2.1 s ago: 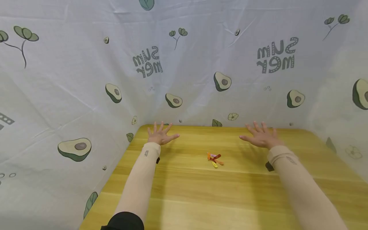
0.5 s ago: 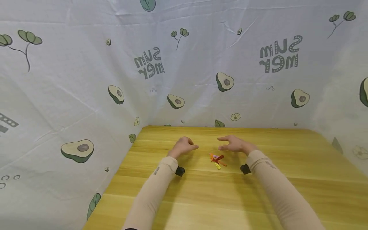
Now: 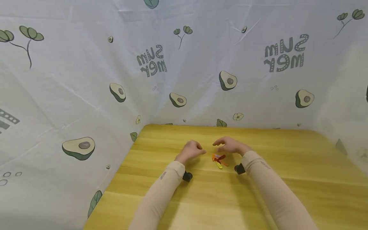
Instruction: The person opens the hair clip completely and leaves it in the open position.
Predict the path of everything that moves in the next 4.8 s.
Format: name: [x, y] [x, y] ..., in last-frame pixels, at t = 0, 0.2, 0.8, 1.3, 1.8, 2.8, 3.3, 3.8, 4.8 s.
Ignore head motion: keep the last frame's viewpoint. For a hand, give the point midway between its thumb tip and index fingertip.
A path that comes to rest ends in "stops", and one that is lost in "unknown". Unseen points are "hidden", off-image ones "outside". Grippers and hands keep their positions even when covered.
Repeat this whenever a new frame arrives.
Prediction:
left hand: [211, 152] [215, 156] [216, 160] [218, 161] [217, 159] [214, 158] [219, 155] stops
right hand: [222, 148] [221, 149] [221, 152] [221, 154] [221, 156] [225, 157] stops

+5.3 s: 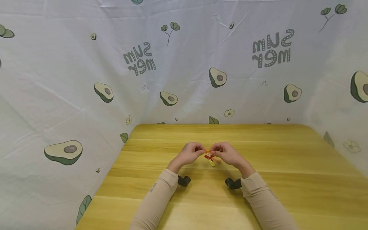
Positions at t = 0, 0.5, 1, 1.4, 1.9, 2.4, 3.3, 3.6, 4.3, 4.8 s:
orange hair clip: [208, 151] [207, 151] [206, 152] [206, 155] [205, 160] [205, 166] [205, 169] stops
left hand: [212, 153] [211, 152] [210, 154] [211, 158] [209, 163] [209, 168] [208, 172] [208, 171] [212, 157] [213, 158]
right hand: [218, 153] [218, 153] [216, 154] [216, 156] [215, 161] [216, 167] [216, 170] [216, 168] [220, 160] [219, 161]

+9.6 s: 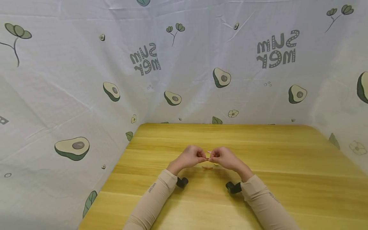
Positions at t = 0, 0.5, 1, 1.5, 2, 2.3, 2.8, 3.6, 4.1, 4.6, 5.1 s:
dark red hair clip: [208, 159] [209, 163] [209, 165] [208, 168] [208, 171] [208, 173] stops
left hand: [213, 162] [213, 166] [213, 168] [212, 171] [211, 174] [211, 175] [211, 177] [211, 177] [211, 177] [211, 177] [212, 170]
right hand: [217, 162] [218, 166] [218, 169] [218, 171] [219, 174] [218, 175] [219, 177] [219, 177] [218, 177] [219, 176] [223, 166]

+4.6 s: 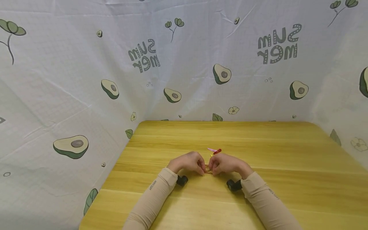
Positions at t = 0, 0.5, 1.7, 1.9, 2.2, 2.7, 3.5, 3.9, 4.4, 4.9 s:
left hand: [211, 175] [212, 168] [219, 157] [219, 157] [218, 158] [218, 158] [216, 157] [217, 155] [218, 157] [215, 160]
right hand: [219, 173] [223, 164] [226, 164] [226, 164] [227, 164] [227, 163] [225, 161] [224, 158] [223, 159] [221, 163]

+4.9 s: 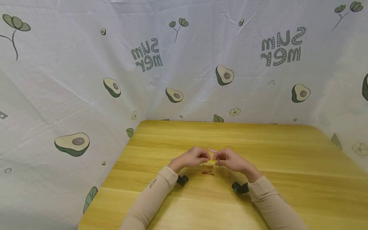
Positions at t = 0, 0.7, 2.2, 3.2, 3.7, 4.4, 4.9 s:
yellow hair clip: [212, 162] [212, 162] [212, 168] [211, 176] [211, 180] stops
left hand: [216, 162] [216, 162] [216, 171] [213, 180] [214, 183] [212, 184] [210, 184]
right hand: [222, 164] [223, 164] [224, 170] [222, 179] [223, 182] stops

